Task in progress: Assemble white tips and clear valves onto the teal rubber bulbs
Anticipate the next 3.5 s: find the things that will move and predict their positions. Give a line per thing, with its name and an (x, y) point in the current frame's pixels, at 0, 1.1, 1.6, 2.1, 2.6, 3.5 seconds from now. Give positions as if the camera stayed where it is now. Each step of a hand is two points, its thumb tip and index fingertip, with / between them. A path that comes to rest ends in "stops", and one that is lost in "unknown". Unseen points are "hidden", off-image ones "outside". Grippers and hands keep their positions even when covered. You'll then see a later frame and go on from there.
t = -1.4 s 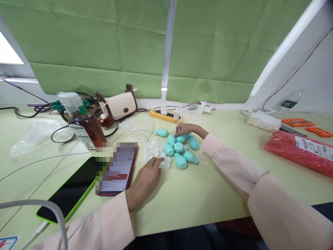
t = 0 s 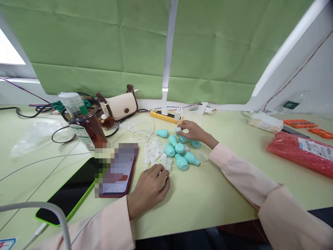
teal rubber bulb: hidden (176, 198) (166, 175) (166, 172) (171, 174) (165, 170)
white tip with clear valve: (179, 130) (187, 184) (182, 174) (179, 178) (178, 188) (177, 176)
left hand: (168, 178)/(169, 179) (180, 202)/(182, 200) (168, 181)/(166, 165) (169, 180)/(169, 176) (178, 193)/(170, 196) (174, 183)/(165, 185)
right hand: (180, 133)/(179, 131) (180, 176)/(186, 184) (181, 180)/(175, 176) (176, 184)/(184, 189) (178, 198)/(179, 197) (178, 175)/(177, 184)

